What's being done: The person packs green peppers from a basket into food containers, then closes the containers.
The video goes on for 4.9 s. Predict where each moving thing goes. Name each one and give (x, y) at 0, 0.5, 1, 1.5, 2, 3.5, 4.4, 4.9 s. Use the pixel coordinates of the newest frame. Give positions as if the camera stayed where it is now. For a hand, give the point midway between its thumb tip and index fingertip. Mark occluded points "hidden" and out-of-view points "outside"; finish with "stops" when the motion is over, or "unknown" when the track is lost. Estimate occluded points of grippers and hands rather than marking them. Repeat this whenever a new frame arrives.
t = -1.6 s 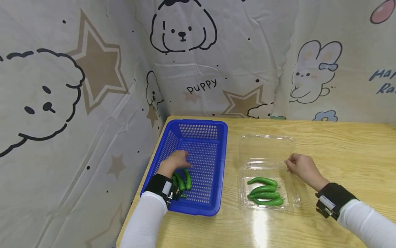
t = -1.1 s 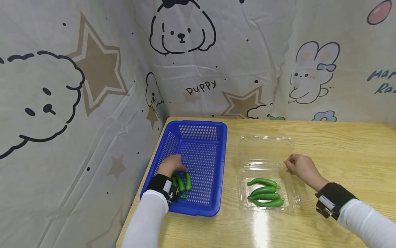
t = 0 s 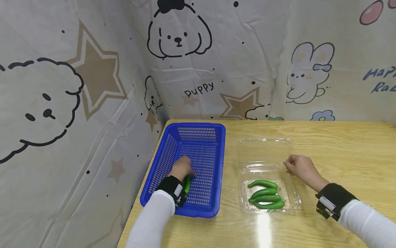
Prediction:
left hand: (188, 168) (187, 173) (187, 172) (186, 171) (189, 167) (231, 176) (261, 186) (265, 191)

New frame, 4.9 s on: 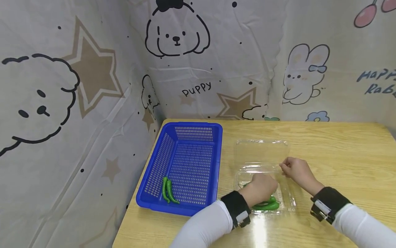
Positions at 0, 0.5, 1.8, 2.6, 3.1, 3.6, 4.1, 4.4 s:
pair of green peppers: hidden hidden (250, 185) (262, 188) stops
left hand: (261, 190) (262, 193) (264, 190) (261, 190) (247, 182) (233, 172) (215, 168) (203, 171)

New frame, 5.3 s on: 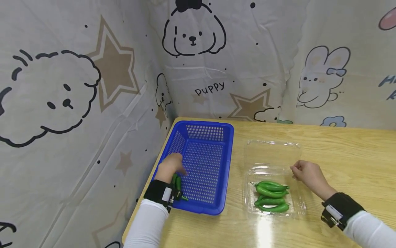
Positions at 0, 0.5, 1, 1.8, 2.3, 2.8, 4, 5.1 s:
pair of green peppers: (177, 185) (177, 185) (179, 190) (183, 189) (184, 186) (194, 175) (243, 181) hidden
left hand: (180, 166) (176, 169) (176, 175) (178, 177) (181, 175) (192, 163) (249, 167) (275, 185)

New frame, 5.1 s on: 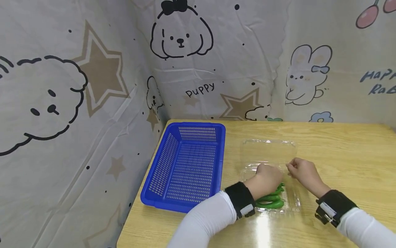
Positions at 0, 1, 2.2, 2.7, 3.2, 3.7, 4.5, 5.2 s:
left hand: (267, 182) (271, 190) (239, 140) (242, 142) (241, 152) (242, 166) (234, 186) (236, 194)
right hand: (280, 165) (281, 165) (282, 166) (282, 166) (282, 171) (286, 176) (290, 181) (289, 189)

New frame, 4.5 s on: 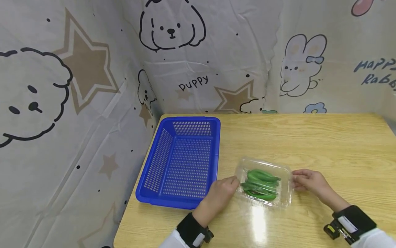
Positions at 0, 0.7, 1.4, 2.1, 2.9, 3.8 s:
left hand: (231, 181) (232, 188) (232, 190) (234, 178) stops
right hand: (285, 174) (284, 181) (286, 187) stops

